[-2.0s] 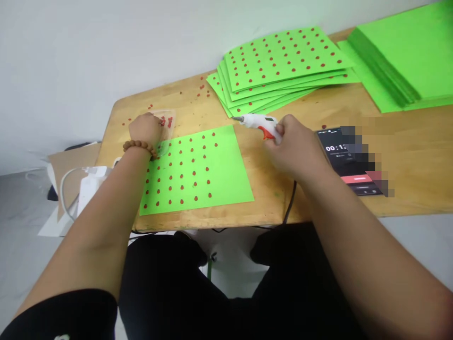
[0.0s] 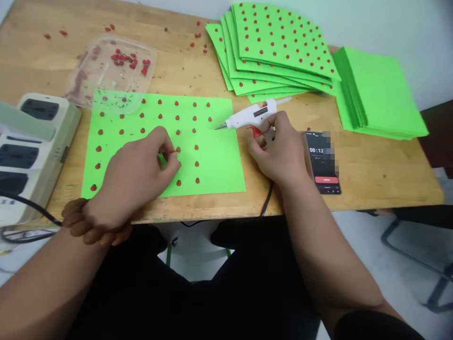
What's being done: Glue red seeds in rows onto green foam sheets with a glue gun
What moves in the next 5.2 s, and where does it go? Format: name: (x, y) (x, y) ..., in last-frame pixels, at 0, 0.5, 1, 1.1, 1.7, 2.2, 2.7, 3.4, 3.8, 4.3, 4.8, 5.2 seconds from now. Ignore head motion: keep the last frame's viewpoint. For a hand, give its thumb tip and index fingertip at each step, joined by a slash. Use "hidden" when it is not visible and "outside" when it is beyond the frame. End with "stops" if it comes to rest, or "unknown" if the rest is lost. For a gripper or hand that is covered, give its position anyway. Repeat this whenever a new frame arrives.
white hot glue gun: (255, 116) (251, 116) (250, 117) (250, 116) (251, 117) (266, 114) (254, 122) (252, 123) (253, 122) (253, 123) (253, 123) (256, 122)
right hand: (250, 139)/(260, 133) (248, 138)/(258, 135) (245, 137)/(257, 136) (246, 137)/(257, 136) (248, 140)/(257, 137) (257, 143)/(270, 135) (254, 146)/(265, 142) stops

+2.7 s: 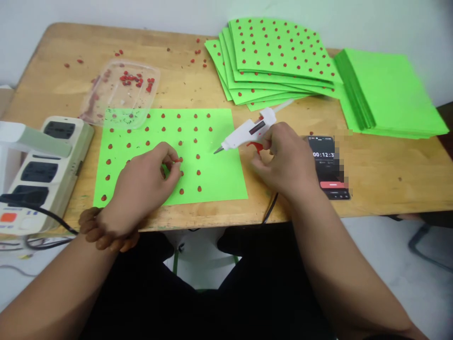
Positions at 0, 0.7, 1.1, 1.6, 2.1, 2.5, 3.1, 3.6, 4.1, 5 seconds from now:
white hot glue gun: (253, 130) (251, 133) (251, 132) (250, 132) (251, 132) (255, 132) (251, 146) (251, 145) (253, 146) (250, 159)
right hand: (255, 153)/(265, 150) (251, 151)/(265, 151) (250, 149)/(265, 151) (250, 150)/(264, 151) (252, 150)/(264, 151) (255, 150)/(265, 150) (260, 165)/(268, 164) (262, 166)/(269, 165) (266, 163)/(269, 164) (263, 172)/(271, 177)

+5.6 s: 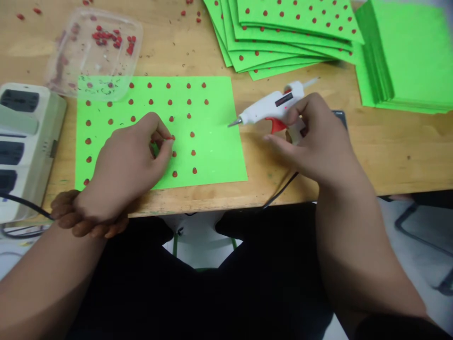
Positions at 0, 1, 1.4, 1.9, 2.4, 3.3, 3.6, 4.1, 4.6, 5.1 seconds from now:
small red seed: (173, 138) (176, 131) (177, 129) (212, 102) (209, 103) (208, 110) (210, 111) (211, 114) stops
left hand: (169, 144)/(167, 144) (165, 137)/(161, 134) (167, 132)/(172, 131) (200, 108)/(204, 111) (198, 107)/(200, 111) (200, 115)/(201, 120) (199, 115)/(201, 121) (202, 117)/(202, 122) (203, 116)/(205, 116) (199, 118)/(203, 122)
right hand: (265, 141)/(289, 128) (248, 144)/(238, 144) (237, 153)/(227, 153) (235, 152)/(225, 153) (278, 120)/(262, 116) (235, 145)/(224, 142) (235, 145)/(224, 143) (237, 145)/(226, 149) (237, 144)/(226, 145) (236, 144)/(226, 145)

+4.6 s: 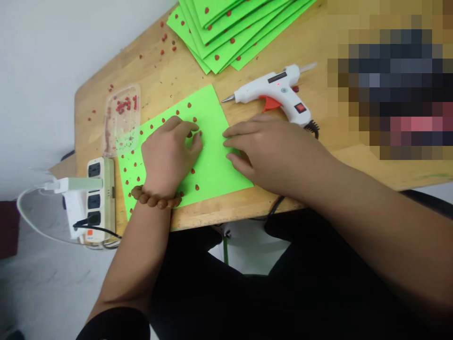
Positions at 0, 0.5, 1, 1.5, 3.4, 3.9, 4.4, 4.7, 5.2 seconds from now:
small red seed: hidden hidden hidden hidden (184, 137) (194, 150) (195, 151) (200, 149) (203, 146)
left hand: (196, 135)/(199, 133) (193, 137)/(200, 138) (193, 138)/(200, 142) (88, 115)/(93, 113) (176, 139)/(179, 138) (191, 155)/(194, 151) (190, 156)/(193, 156) (194, 154)/(198, 152) (198, 150)/(204, 144)
right hand: (232, 151)/(228, 152) (232, 151)/(228, 151) (232, 150)/(228, 152) (231, 151)/(228, 155) (232, 148)/(229, 153) (225, 154)/(220, 148) stops

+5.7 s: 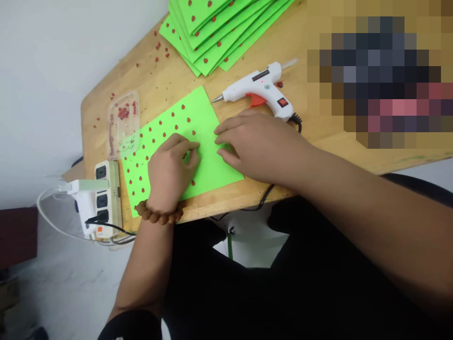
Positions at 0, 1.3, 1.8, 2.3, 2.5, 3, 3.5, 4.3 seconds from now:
small red seed: hidden hidden hidden hidden hidden (186, 156) (190, 157) (199, 159)
left hand: (192, 151)/(200, 148) (91, 133)/(87, 131) (112, 116)/(106, 117) (125, 116)/(124, 125) (126, 120)/(125, 121) (183, 156)/(184, 150) (186, 162)/(191, 158) (195, 164)/(200, 161)
right hand: (217, 148)/(213, 144) (220, 149)/(213, 148) (220, 150)/(217, 151) (219, 148)/(217, 151) (219, 148)/(216, 150) (220, 148)/(214, 150) (220, 148)/(217, 152) (216, 152)/(211, 147)

